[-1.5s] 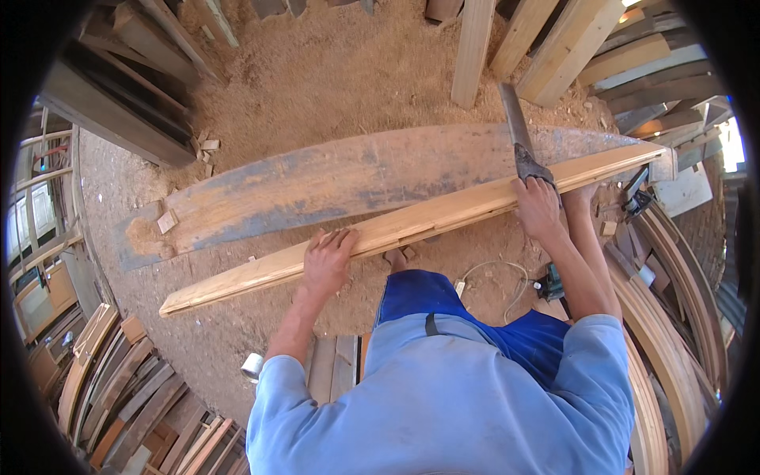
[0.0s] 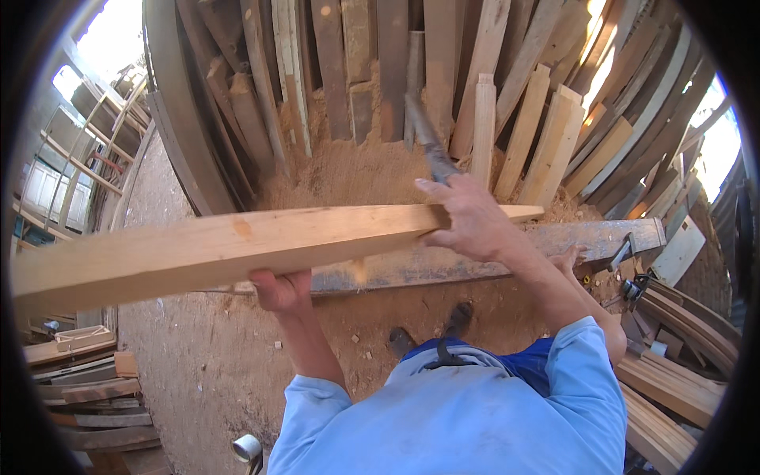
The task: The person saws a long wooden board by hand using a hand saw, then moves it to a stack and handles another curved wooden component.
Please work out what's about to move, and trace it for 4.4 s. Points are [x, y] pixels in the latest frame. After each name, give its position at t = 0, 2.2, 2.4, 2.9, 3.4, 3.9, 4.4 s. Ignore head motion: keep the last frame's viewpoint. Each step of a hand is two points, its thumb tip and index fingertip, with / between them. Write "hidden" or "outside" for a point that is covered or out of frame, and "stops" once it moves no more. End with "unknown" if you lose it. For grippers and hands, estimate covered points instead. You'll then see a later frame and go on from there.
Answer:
long light wooden board: [344, 233] [573, 97] [618, 108] [604, 177] [571, 219] [546, 249] [503, 280]
hand saw with dark handle: [432, 148] [635, 21] [650, 38] [626, 116] [595, 169] [605, 251] [633, 258]
left hand: [248, 286]/[246, 225] [388, 184]/[356, 145] [402, 184]/[370, 131] [407, 224]/[384, 171] [435, 263]/[426, 218] [439, 318]/[444, 287] [428, 329]/[427, 312]
right hand: [428, 237]/[424, 182] [707, 126]/[685, 88] [720, 151]/[698, 108] [680, 200]/[663, 165] [635, 215]/[622, 196] [603, 236]/[601, 229] [630, 268]/[636, 260]

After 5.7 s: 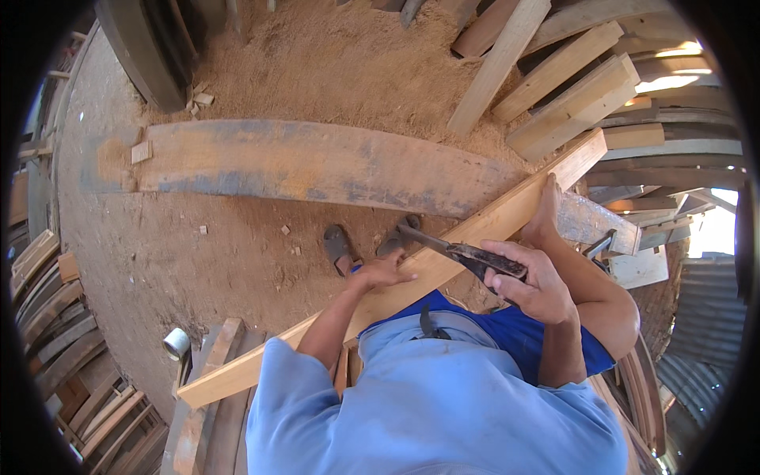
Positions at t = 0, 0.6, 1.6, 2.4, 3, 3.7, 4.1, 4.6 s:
long light wooden board: [439, 261] [448, 256] [447, 268] [455, 272] stops
hand saw with dark handle: [457, 252] [473, 237] [467, 235] [472, 242] [466, 243] [467, 246] stops
left hand: [412, 278]/[399, 260] [420, 278]/[405, 264] [440, 276]/[424, 267] [434, 284]/[439, 259] [434, 283]/[438, 260] [433, 282]/[438, 258] [434, 283]/[440, 258] [438, 282]/[445, 258]
right hand: [493, 279]/[484, 251] [508, 255]/[496, 239] [500, 249]/[492, 236] [508, 251]/[501, 242] [500, 249]/[491, 243] [494, 248]/[484, 243] stops

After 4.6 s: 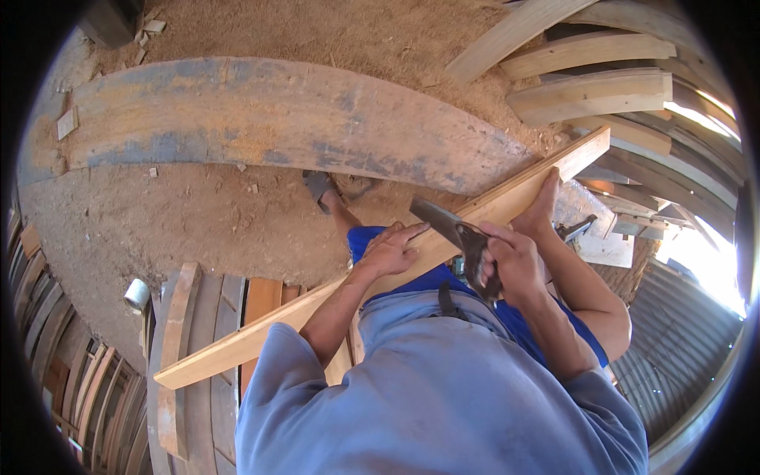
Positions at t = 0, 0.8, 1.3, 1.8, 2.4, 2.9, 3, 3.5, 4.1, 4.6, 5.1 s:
hand saw with dark handle: [462, 235] [471, 235] [464, 231] [445, 216] [447, 218] [439, 212] [455, 221] [459, 222] [472, 238] [474, 233] [468, 233]
right hand: [490, 239]/[478, 228] [499, 239]/[489, 226] [491, 238]/[482, 224] [474, 222]/[467, 212] [476, 224]/[464, 215] [462, 216]/[454, 205] [482, 229]/[471, 216] [483, 226]/[472, 216] [492, 247]/[480, 234] [497, 234]/[488, 222] [488, 244]/[477, 231]

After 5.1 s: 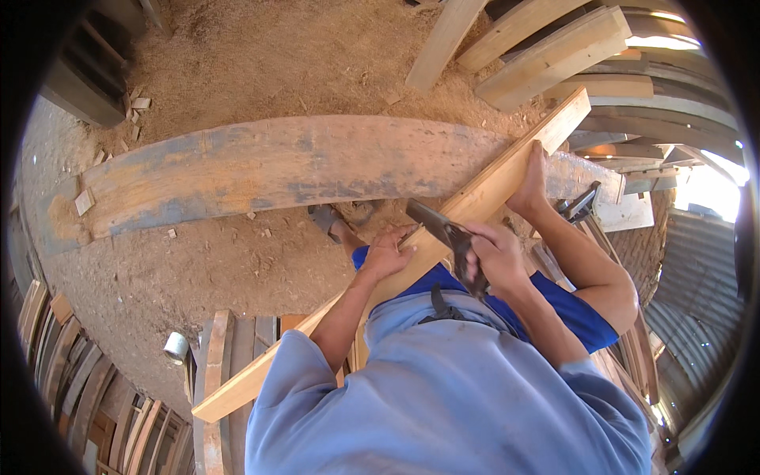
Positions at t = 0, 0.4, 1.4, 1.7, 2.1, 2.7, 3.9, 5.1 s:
long light wooden board: [426, 249] [425, 251] [424, 251] [424, 252] [416, 247] [415, 245] [394, 164] [464, 149]
hand saw with dark handle: [449, 233] [443, 232] [435, 222] [447, 241] [436, 226] [523, 238] [562, 160] [621, 183]
left hand: [415, 250]/[416, 228] [413, 250]/[414, 228] [418, 248]/[419, 224] [417, 250]/[416, 228] [406, 265]/[386, 241] [381, 275]/[370, 253] [263, 205]/[277, 174] [392, 172]/[400, 146]
right hand: [470, 238]/[459, 228] [463, 240]/[450, 231] [451, 228]/[439, 221] [469, 262]/[460, 246] [457, 235]/[444, 223] [565, 303]/[560, 271] [585, 221]/[579, 194] [605, 241]/[608, 213]

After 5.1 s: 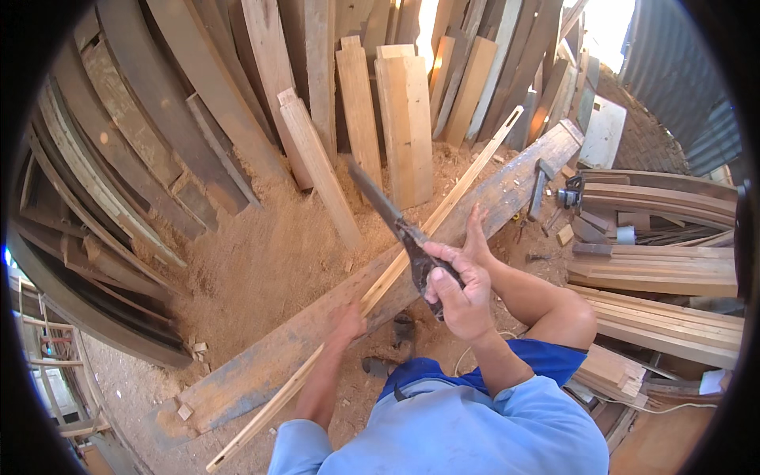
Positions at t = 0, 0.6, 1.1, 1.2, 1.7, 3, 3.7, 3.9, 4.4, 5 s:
long light wooden board: [394, 270] [374, 290] [413, 254] [421, 243] [386, 247] [345, 276] [362, 252] [369, 243] [405, 228] [365, 278]
hand saw with dark handle: [401, 227] [366, 245] [394, 275] [396, 281] [392, 280] [352, 225] [359, 197] [366, 192] [410, 163] [353, 227]
left hand: [359, 322]/[353, 302] [323, 376]/[310, 357] [380, 301]/[371, 274] [385, 290]/[377, 265] [337, 302]/[312, 276] [316, 315]/[324, 290] [147, 383]/[139, 362] [145, 378]/[150, 354] [129, 437]/[115, 349] [193, 423]/[190, 398]
right hand: [432, 272]/[424, 249] [400, 291]/[391, 269] [416, 317]/[409, 295] [421, 320]/[413, 299] [419, 319]/[411, 300] [361, 271]/[355, 257] [383, 249]/[379, 239] [387, 247]/[382, 228] [435, 216]/[435, 191] [375, 271]/[373, 262]

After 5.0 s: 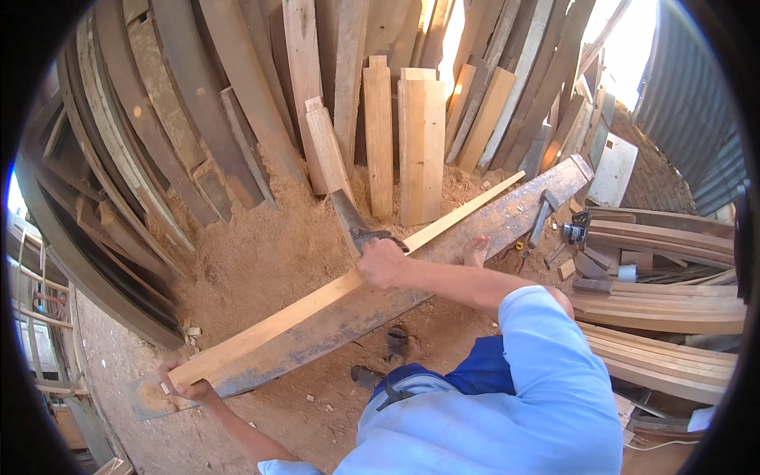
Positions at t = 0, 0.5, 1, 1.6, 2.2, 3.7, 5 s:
long light wooden board: [362, 275] [361, 288] [346, 293] [360, 291] [397, 308] [451, 278] [455, 303]
hand saw with dark handle: [357, 229] [324, 272] [320, 283] [336, 264] [341, 303] [342, 329] [394, 355]
left hand: [174, 387]/[176, 365] [190, 423]/[187, 403] [200, 399]/[187, 403] [197, 397]/[185, 399] [248, 441]/[248, 442] [357, 382]/[340, 369] [406, 386]/[401, 370]
right hand: [373, 273]/[373, 265] [335, 321]/[335, 312] [326, 330]/[332, 316] [325, 297]/[336, 291] [344, 355]/[348, 341] [371, 352]/[366, 334] [416, 355]/[418, 345]

